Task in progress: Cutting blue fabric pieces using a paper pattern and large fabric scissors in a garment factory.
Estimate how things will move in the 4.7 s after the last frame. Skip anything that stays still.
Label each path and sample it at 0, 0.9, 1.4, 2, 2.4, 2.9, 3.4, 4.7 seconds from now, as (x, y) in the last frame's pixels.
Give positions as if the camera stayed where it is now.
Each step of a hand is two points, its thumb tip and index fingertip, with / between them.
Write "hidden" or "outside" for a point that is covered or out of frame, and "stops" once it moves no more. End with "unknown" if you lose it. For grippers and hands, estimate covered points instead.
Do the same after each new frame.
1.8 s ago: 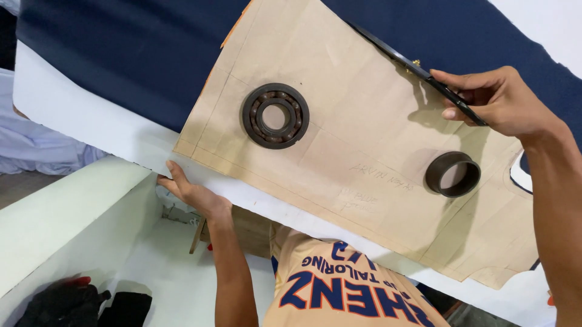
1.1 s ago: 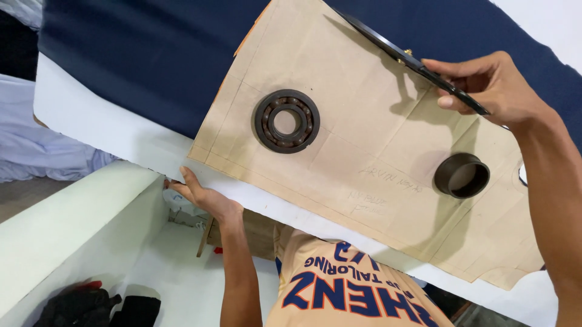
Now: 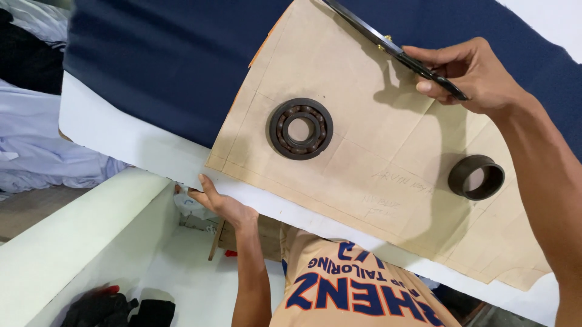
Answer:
large black fabric scissors: (393, 49) (385, 44) (414, 67) (394, 252) (327, 250) (279, 256) (186, 235) (192, 189)
left hand: (201, 177)/(187, 193) (201, 177)/(187, 193) (201, 180)/(192, 192) (56, 167)/(50, 157) (140, 166)/(144, 160) (141, 108)/(143, 97) (160, 105)/(159, 94) (181, 129)/(176, 103)
right hand: (417, 89)/(405, 54) (407, 84)/(397, 50) (441, 116)/(434, 81) (375, 306)/(384, 251) (318, 299)/(338, 255) (260, 316)/(289, 247) (153, 294)/(198, 235) (160, 227)/(191, 199)

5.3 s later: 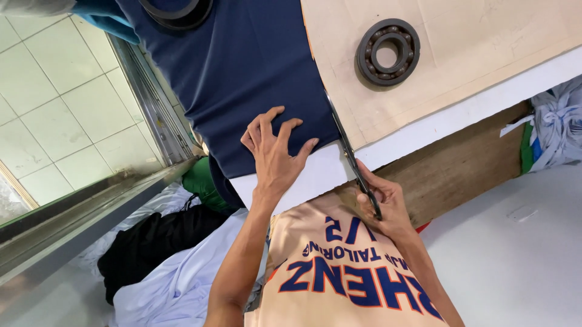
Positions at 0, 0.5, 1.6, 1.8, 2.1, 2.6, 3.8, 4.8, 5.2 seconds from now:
large black fabric scissors: (350, 157) (343, 140) (332, 108) (329, 96) (323, 91) (315, 80) (306, 44) (474, 129) outside
left hand: (316, 139)/(299, 123) (316, 139)/(299, 123) (317, 140)/(299, 124) (317, 139)/(298, 124) (316, 140)/(298, 124) (312, 146)/(299, 125) (310, 150)/(299, 127) (314, 116)/(307, 102) (456, 101)/(459, 86)
right hand: (356, 198)/(357, 165) (351, 184)/(352, 153) (338, 152)/(340, 126) (335, 136)/(335, 111) (327, 134)/(330, 110) (316, 120)/(322, 95) (308, 84)/(316, 61) (437, 169)/(445, 122) (552, 159)/(571, 144)

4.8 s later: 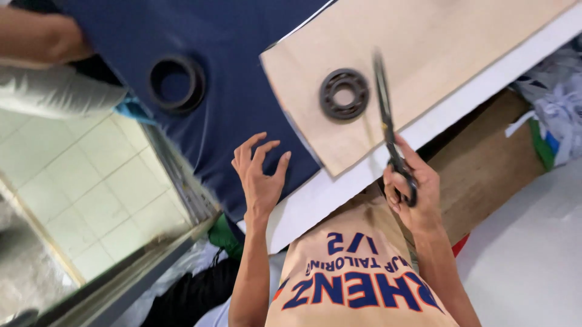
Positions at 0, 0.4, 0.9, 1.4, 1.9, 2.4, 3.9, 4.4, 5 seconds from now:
large black fabric scissors: (389, 138) (567, 120) outside outside outside outside outside stops
left hand: (288, 154)/(278, 144) (400, 118)/(397, 107) outside outside outside outside (527, 4)/outside (515, 12)/outside (369, 65)/(357, 76)
right hand: (391, 176)/(394, 137) (515, 148)/(532, 132) outside outside outside outside outside outside (479, 26)/(452, 26)

